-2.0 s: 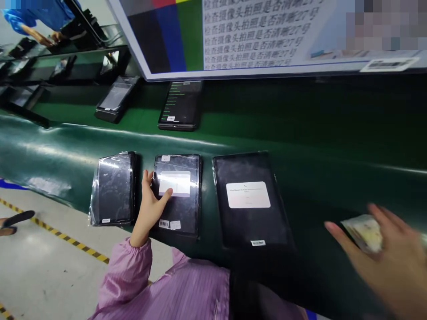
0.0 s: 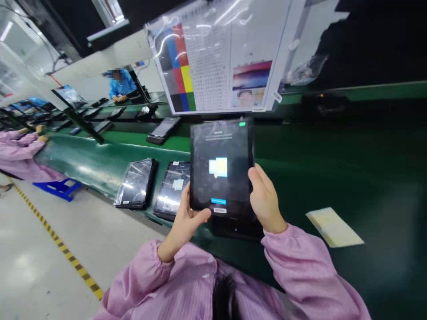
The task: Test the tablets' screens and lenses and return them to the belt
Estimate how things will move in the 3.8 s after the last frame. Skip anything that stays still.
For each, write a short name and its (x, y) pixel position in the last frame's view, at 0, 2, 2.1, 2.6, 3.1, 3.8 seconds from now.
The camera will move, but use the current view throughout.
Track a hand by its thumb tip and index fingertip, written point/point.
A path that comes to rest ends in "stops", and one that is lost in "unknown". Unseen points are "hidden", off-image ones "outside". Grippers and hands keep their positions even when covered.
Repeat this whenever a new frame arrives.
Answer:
black tablet with three stickers: (173, 190) (180, 189) (183, 189) (184, 187) (191, 181) (217, 121)
black tablet with one barcode sticker: (222, 169) hidden (240, 191) stops
left hand: (208, 202)/(190, 178) (160, 186)/(158, 179) (166, 191)/(159, 179) (170, 193)/(159, 179) (157, 186)/(159, 173) (195, 201)/(147, 158)

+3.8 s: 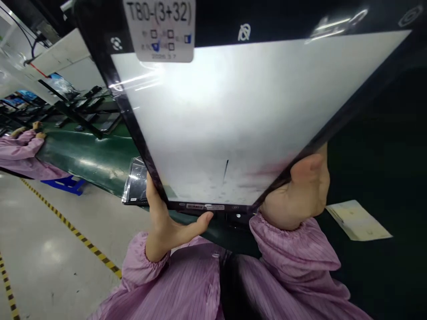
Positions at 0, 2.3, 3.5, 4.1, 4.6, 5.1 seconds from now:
black tablet with three stickers: (234, 116) (198, 184) (198, 184) (197, 182) (202, 181) (202, 181)
white sponge block: (358, 220) (358, 220) (297, 201) (233, 193) (350, 194) (358, 218)
left hand: (210, 208)/(154, 170) (204, 228)/(206, 214) (187, 197)/(177, 180) (190, 206)/(175, 182) (197, 177)/(200, 161) (220, 172)/(216, 170)
right hand: (301, 149)/(279, 122) (325, 226)/(344, 201) (278, 197)/(277, 180) (224, 189)/(222, 181) (303, 179)/(316, 166) (268, 174)/(278, 164)

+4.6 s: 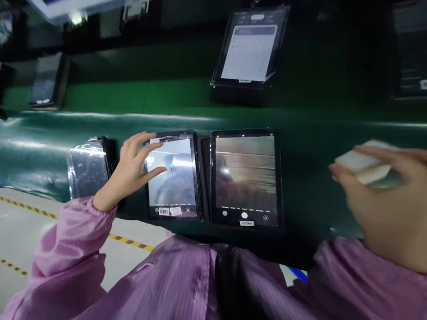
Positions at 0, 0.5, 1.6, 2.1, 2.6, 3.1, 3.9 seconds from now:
black tablet with three stickers: (173, 175) (173, 175) (173, 175) (173, 175) (171, 179) (160, 104) (223, 60)
black tablet with one barcode sticker: (245, 180) (245, 180) (245, 180) (245, 180) (244, 183) (224, 99) (319, 52)
white sponge block: (366, 163) (363, 187) stops
black tablet with two stickers: (410, 49) (410, 49) (410, 49) (410, 49) (410, 49) (410, 49) outside
left hand: (166, 170)/(165, 147) (199, 155)/(192, 154) (164, 183)/(183, 178) (166, 183)/(183, 179) (171, 223)/(140, 195) (163, 136)/(134, 118) (308, 148)/(312, 125)
right hand: (319, 159)/(347, 139) (265, 152)/(280, 134) (265, 177)/(292, 141) (262, 178)/(282, 144) (255, 235)/(282, 196) (225, 141)/(249, 100) outside

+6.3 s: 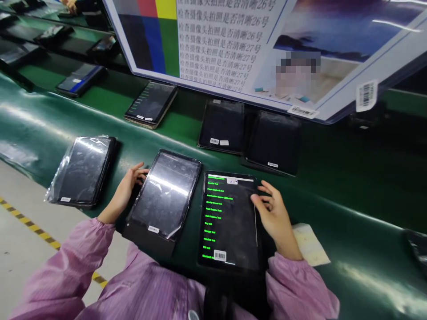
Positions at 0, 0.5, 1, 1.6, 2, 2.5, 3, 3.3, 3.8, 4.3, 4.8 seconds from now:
black tablet with two stickers: (230, 220) (230, 220) (230, 220) (230, 220) (230, 220) (230, 220) (230, 220) (228, 220) (225, 218) (227, 221) (229, 211)
left hand: (131, 167)/(143, 164) (147, 179)/(146, 167) (157, 163)/(156, 147) (156, 165)/(158, 145) (159, 165)/(157, 144) (151, 162)/(152, 143) (152, 162)/(153, 144) (149, 160)/(152, 145) (202, 171)/(207, 149) (197, 167)/(206, 143) (220, 171)/(237, 162)
right hand: (249, 195)/(259, 181) (236, 202)/(234, 188) (261, 205)/(250, 201) (235, 204)/(229, 192) (269, 200)/(254, 186) (251, 205)/(239, 192) (254, 193)/(255, 183) (252, 192)/(254, 186) (254, 195)/(252, 186) (262, 194)/(254, 185) (267, 191)/(259, 182)

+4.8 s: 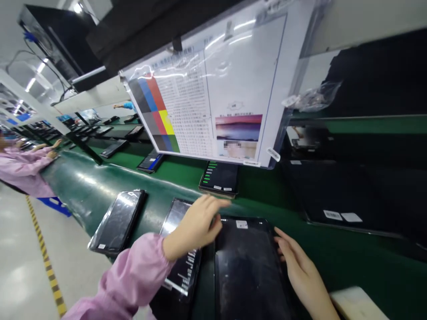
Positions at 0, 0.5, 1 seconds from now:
black tablet with two stickers: (248, 268) (252, 284) (249, 266)

